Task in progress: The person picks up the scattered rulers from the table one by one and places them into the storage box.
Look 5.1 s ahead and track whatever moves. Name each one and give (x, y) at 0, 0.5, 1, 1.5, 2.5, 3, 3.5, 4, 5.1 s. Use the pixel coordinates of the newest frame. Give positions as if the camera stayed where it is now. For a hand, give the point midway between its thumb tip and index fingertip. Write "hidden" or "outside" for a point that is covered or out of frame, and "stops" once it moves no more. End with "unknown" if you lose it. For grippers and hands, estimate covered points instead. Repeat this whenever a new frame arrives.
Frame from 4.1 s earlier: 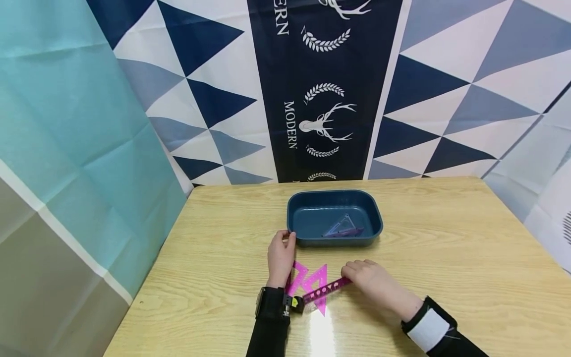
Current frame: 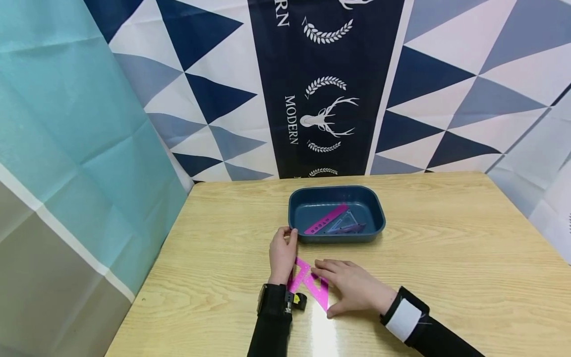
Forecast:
pink triangle ruler: (319, 285) (322, 288) (321, 293) (322, 284) (320, 280) (328, 272) (326, 278) (333, 264) (343, 229)
right hand: (328, 292) (330, 296) (331, 299) (329, 301) (322, 292) (322, 291) (329, 283) (339, 262) (357, 225)

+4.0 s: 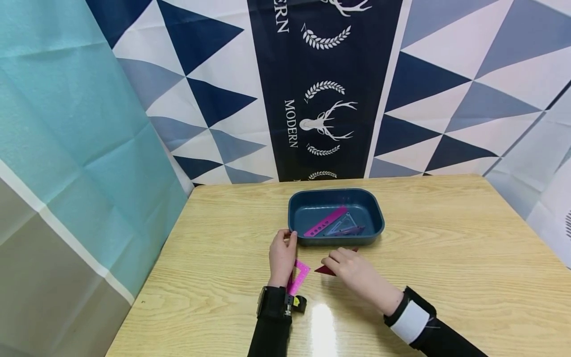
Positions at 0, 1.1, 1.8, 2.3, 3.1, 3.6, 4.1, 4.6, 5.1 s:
pink triangle ruler: (332, 266) (342, 231) (341, 232) (340, 226) stops
left hand: (304, 231) (304, 231) (304, 232) (303, 232) (302, 231) (298, 235) (310, 260) (312, 270) (309, 267)
right hand: (338, 264) (356, 227) (358, 230) (381, 216) (391, 217) (392, 226) stops

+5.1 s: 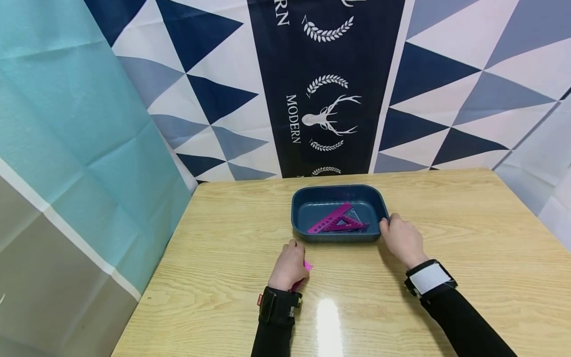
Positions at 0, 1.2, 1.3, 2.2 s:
pink triangle ruler: (303, 274) (302, 279) (303, 276) (314, 222)
left hand: (313, 265) (314, 262) (316, 259) (312, 212)

